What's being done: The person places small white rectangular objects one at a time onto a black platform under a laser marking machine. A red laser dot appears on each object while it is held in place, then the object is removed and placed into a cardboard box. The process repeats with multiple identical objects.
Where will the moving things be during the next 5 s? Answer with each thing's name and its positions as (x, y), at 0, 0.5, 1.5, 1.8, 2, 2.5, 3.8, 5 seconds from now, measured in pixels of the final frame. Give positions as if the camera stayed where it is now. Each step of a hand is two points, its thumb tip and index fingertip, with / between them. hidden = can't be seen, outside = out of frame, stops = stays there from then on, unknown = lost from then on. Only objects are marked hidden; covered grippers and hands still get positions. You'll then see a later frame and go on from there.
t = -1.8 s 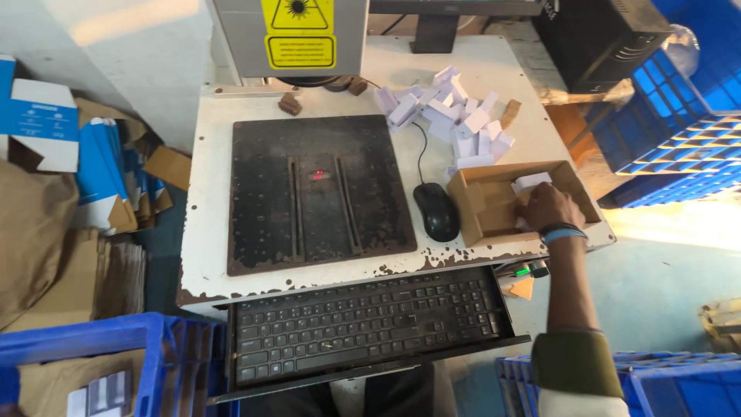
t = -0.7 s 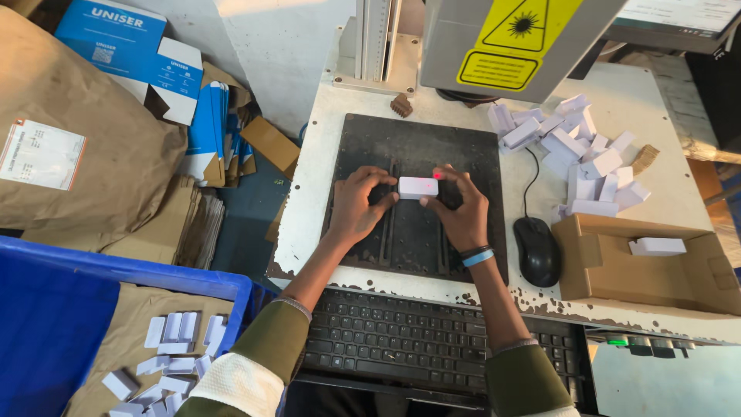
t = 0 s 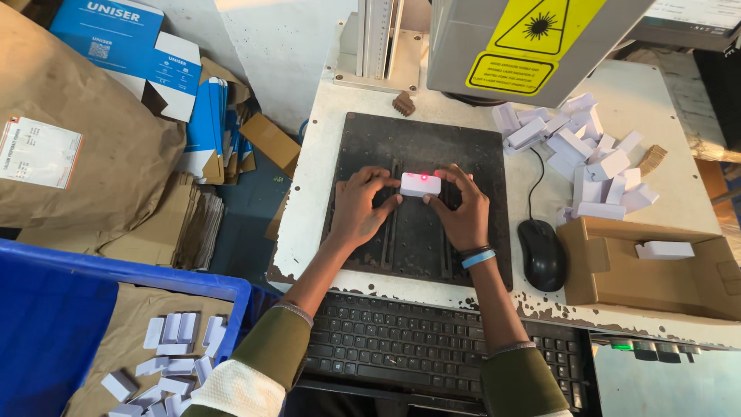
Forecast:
left hand: (401, 201)/(396, 188) (401, 201)/(398, 187) (401, 201)/(398, 185) (401, 201)/(398, 184) (402, 199)/(396, 179) (371, 172)/(366, 166) (370, 167)/(370, 163) (359, 172)/(365, 166)
right hand: (426, 198)/(439, 173) (427, 196)/(439, 171) (427, 196)/(438, 172) (427, 196)/(439, 172) (428, 193)/(441, 170) (484, 356)/(488, 347) (480, 252)/(482, 248) (467, 225)/(470, 222)

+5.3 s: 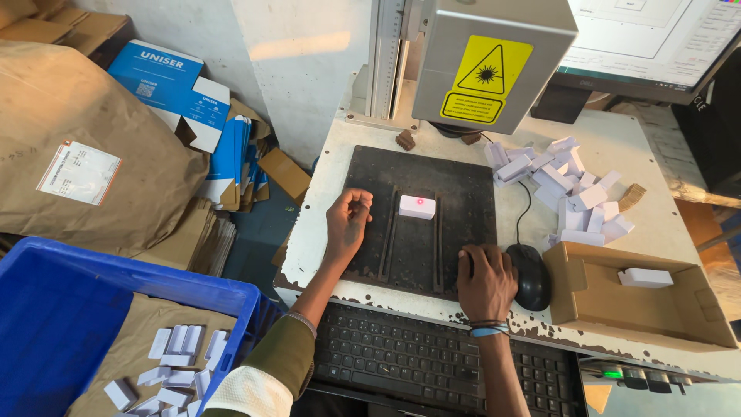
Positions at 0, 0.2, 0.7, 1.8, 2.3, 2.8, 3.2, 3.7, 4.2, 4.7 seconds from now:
left hand: (368, 199)/(372, 197) (358, 201)/(369, 203) (354, 207)/(364, 212) (357, 213)/(374, 207) (363, 197)/(371, 198) (371, 195)/(374, 196) (372, 196)/(374, 196) (369, 201)/(369, 203) (363, 203)/(370, 207) (364, 206)/(374, 214)

